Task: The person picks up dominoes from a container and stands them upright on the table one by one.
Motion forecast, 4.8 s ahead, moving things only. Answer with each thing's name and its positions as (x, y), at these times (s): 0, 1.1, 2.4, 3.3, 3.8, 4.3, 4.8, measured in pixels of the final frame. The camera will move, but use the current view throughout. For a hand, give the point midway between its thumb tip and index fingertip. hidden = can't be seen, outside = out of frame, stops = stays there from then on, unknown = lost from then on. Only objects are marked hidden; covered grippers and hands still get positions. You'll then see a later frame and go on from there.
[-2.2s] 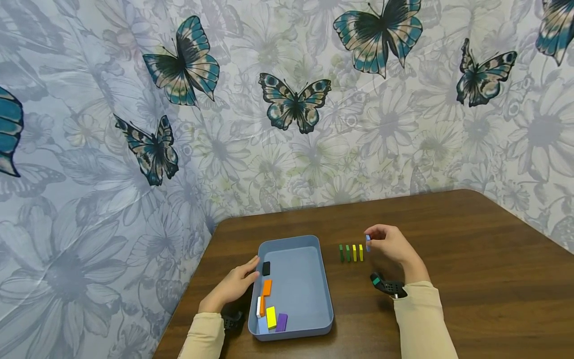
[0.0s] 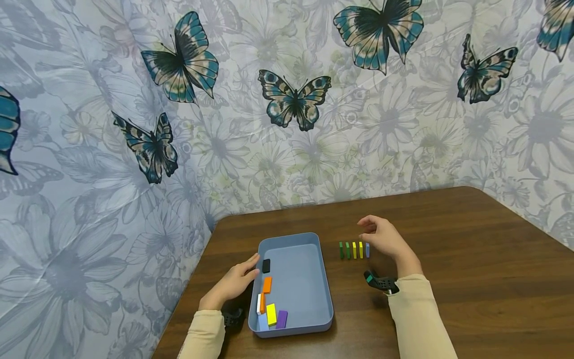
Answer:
right hand: (359, 233) (311, 239) (271, 292) (279, 312) (278, 313) (275, 317) (276, 318)

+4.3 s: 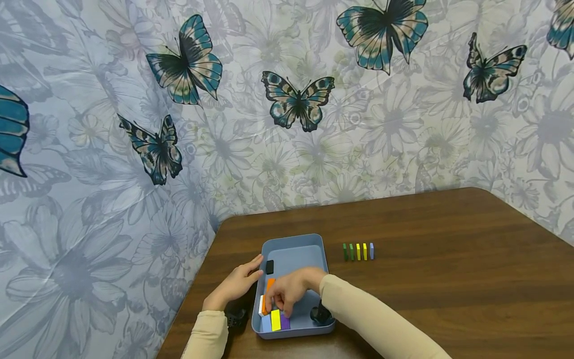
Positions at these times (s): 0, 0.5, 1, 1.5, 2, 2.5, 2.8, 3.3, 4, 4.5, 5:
yellow domino: (275, 320) (277, 321) (277, 322) (278, 321) (277, 320) (277, 317) (278, 316) (277, 307) (285, 285) (294, 274) (303, 265)
right hand: (277, 318) (279, 320) (281, 320) (282, 319) (279, 315) (279, 314) (280, 312) (279, 302) (288, 283) (297, 273) (306, 263)

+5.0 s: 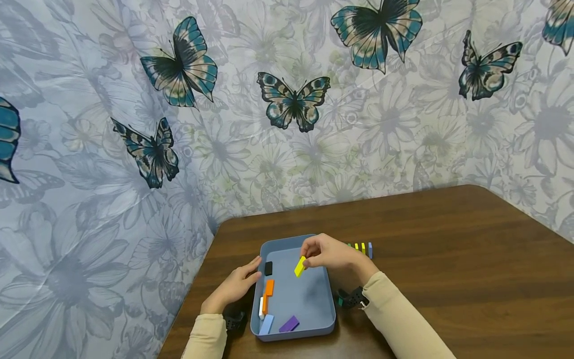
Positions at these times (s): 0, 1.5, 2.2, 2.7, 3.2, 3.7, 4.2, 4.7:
yellow domino: (300, 266) (335, 241) (349, 237) (359, 237) (366, 237) (369, 237) (372, 236) (375, 240)
right hand: (303, 264) (339, 237) (354, 233) (361, 231) (367, 232) (370, 231) (372, 231) (376, 235)

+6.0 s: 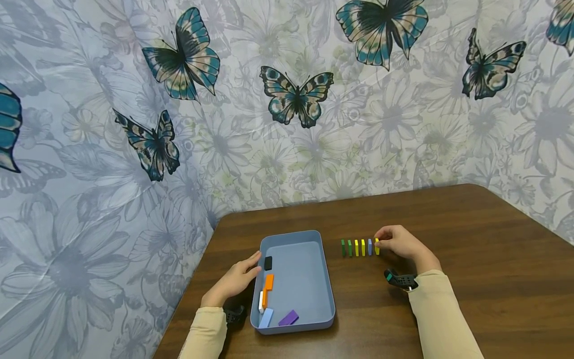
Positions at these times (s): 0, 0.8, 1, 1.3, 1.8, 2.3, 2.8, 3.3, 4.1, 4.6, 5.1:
right hand: (376, 243) (377, 241) (379, 237) (376, 228) (361, 226) (339, 233) (318, 242) (289, 260) (279, 301) (287, 315) (290, 320)

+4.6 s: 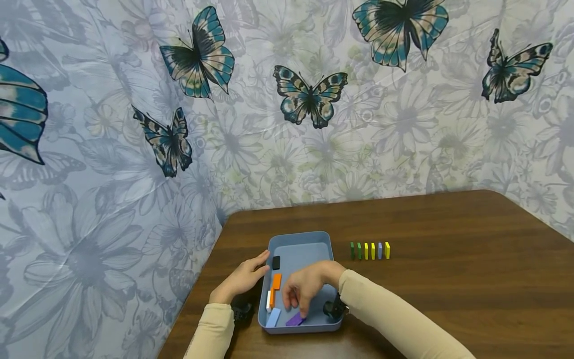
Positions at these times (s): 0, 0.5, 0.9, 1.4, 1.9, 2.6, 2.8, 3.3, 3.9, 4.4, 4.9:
purple domino: (295, 320) (295, 320) (295, 319) (294, 318) (293, 316) (289, 297) (290, 293) (296, 280) (309, 267) (322, 260) (330, 256)
right hand: (295, 316) (298, 321) (300, 321) (299, 320) (299, 317) (295, 299) (296, 296) (302, 283) (314, 268) (324, 260) (331, 254)

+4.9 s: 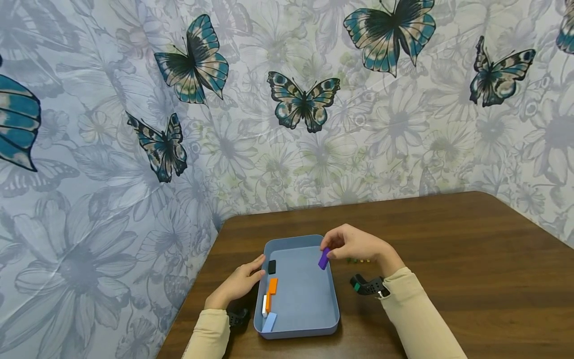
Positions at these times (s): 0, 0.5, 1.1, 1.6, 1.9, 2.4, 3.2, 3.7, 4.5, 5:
purple domino: (325, 258) (331, 254) (340, 251) (348, 247) (354, 244) (359, 240) (369, 238) (375, 238) (388, 236) (389, 237)
right hand: (325, 257) (329, 252) (339, 247) (348, 244) (352, 242) (358, 238) (368, 236) (375, 235) (387, 233) (390, 234)

